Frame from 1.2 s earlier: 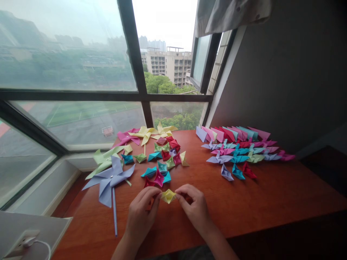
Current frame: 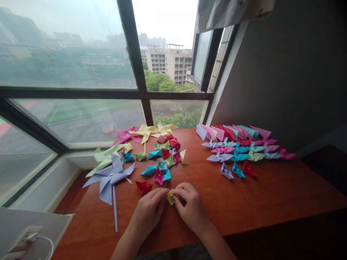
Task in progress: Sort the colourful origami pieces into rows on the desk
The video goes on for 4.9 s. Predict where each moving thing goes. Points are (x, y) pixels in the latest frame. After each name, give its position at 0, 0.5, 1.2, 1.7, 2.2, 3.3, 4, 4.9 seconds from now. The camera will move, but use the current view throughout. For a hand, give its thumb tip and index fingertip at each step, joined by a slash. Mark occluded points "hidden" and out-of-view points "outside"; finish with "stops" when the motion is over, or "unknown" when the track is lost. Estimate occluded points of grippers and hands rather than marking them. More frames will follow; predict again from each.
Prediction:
yellow origami boat: (171, 196) (171, 198) (173, 197) (173, 197) (173, 197) (178, 192) (183, 189) (259, 169)
right hand: (176, 196)/(172, 197) (175, 197)/(172, 198) (179, 197)/(176, 200) (176, 195)/(177, 201) (177, 196)/(174, 198) (190, 195)/(185, 193) (196, 196)/(192, 198) (269, 177)/(267, 175)

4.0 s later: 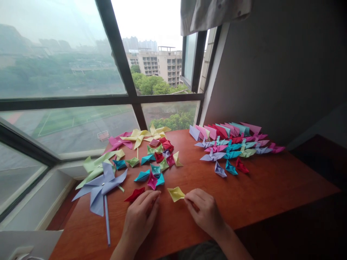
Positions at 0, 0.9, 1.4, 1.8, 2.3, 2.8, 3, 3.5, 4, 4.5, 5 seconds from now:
yellow origami boat: (176, 194) (251, 165) (252, 166) (252, 166) (251, 163) (251, 163) stops
right hand: (190, 199)/(186, 201) (260, 173)/(259, 171) (261, 173)/(259, 170) (261, 174)/(260, 170) (246, 172)/(246, 168) (249, 172)/(247, 169) (249, 172)/(248, 169) (249, 173)/(247, 169) (256, 172)/(255, 169) (238, 176)/(237, 171) (239, 176)/(236, 171)

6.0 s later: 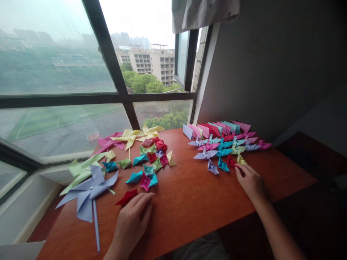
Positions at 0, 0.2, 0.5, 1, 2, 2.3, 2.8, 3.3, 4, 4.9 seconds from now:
teal origami boat: (153, 180) (153, 180) (153, 180) (153, 180) (153, 180) (153, 180) (153, 180) (153, 180) (156, 179) (162, 179)
left hand: (149, 203)/(154, 195) (149, 203)/(154, 195) (148, 203)/(154, 196) (149, 202)/(154, 196) (149, 203)/(154, 196) (149, 203)/(155, 196) (149, 203)/(154, 197) (140, 199)/(145, 192) (142, 202)/(149, 193) (147, 204)/(154, 197)
right hand: (238, 168)/(235, 165) (237, 168)/(235, 164) (244, 168)/(244, 165) (248, 167)/(246, 163) (247, 165)/(245, 163) (247, 165)/(245, 162) (246, 165)/(244, 162) (224, 172)/(220, 167) (156, 188)/(157, 190) (171, 182)/(167, 183)

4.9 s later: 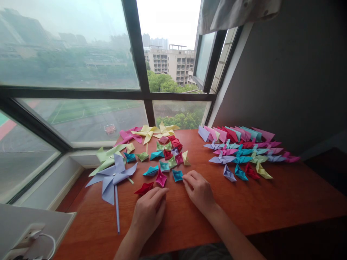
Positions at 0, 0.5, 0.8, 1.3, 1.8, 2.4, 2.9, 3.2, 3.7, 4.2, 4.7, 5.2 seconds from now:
teal origami boat: (177, 176) (198, 179) (264, 171) (273, 169) stops
left hand: (163, 197)/(170, 191) (163, 197)/(169, 192) (163, 196)/(170, 191) (163, 196)/(169, 189) (164, 196)/(169, 190) (164, 195)/(169, 189) (164, 195)/(169, 189) (164, 196)/(169, 190) (164, 196)/(169, 190) (163, 196)/(169, 190) (159, 194)/(164, 188) (158, 194)/(163, 188)
right hand: (186, 180)/(182, 180) (209, 187)/(204, 185) (273, 181)/(270, 176) (282, 176)/(279, 172) (282, 176)/(278, 172) (281, 175)/(279, 171) (281, 176)/(278, 171) (281, 176)/(278, 171) (281, 176)/(279, 171) (287, 176)/(286, 170) (189, 191)/(185, 185) (166, 186)/(166, 189)

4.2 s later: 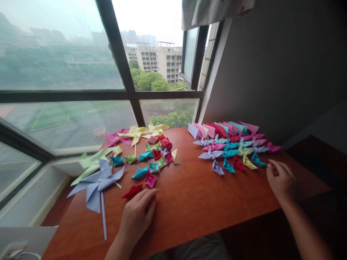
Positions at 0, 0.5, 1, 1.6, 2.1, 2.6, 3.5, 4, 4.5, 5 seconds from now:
magenta origami boat: (151, 180) (151, 180) (150, 181) (236, 163) (272, 162) (267, 160) (268, 160) (265, 157) (265, 157) (267, 160)
left hand: (152, 199)/(158, 192) (147, 197)/(152, 191) (145, 197)/(151, 190) (152, 198)/(159, 191) stops
right hand: (269, 166)/(268, 161) (178, 190)/(174, 185) (155, 188)/(155, 191) (247, 172)/(243, 169) (281, 168)/(278, 166) (277, 166)/(274, 163) (279, 166)/(277, 161) (265, 166)/(263, 162) (265, 166)/(262, 162) (277, 166)/(278, 161)

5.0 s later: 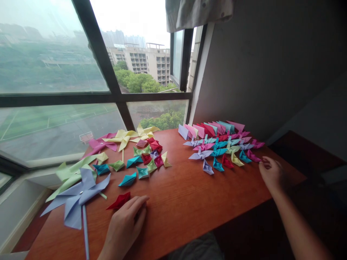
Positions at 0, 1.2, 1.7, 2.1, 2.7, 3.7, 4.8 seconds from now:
red origami boat: (119, 201) (119, 201) (119, 201) (119, 201) (119, 201) (142, 202) (155, 195)
left hand: (144, 205)/(149, 199) (144, 205)/(149, 199) (144, 205)/(149, 200) (144, 205)/(149, 200) (143, 206)/(149, 201) (139, 202)/(142, 193) (140, 203)/(143, 193)
right hand: (262, 162)/(263, 157) (258, 160)/(257, 159) (259, 160)/(257, 158) (259, 160)/(257, 157) (238, 164)/(235, 160) (153, 201)/(149, 195) (167, 198)/(162, 201)

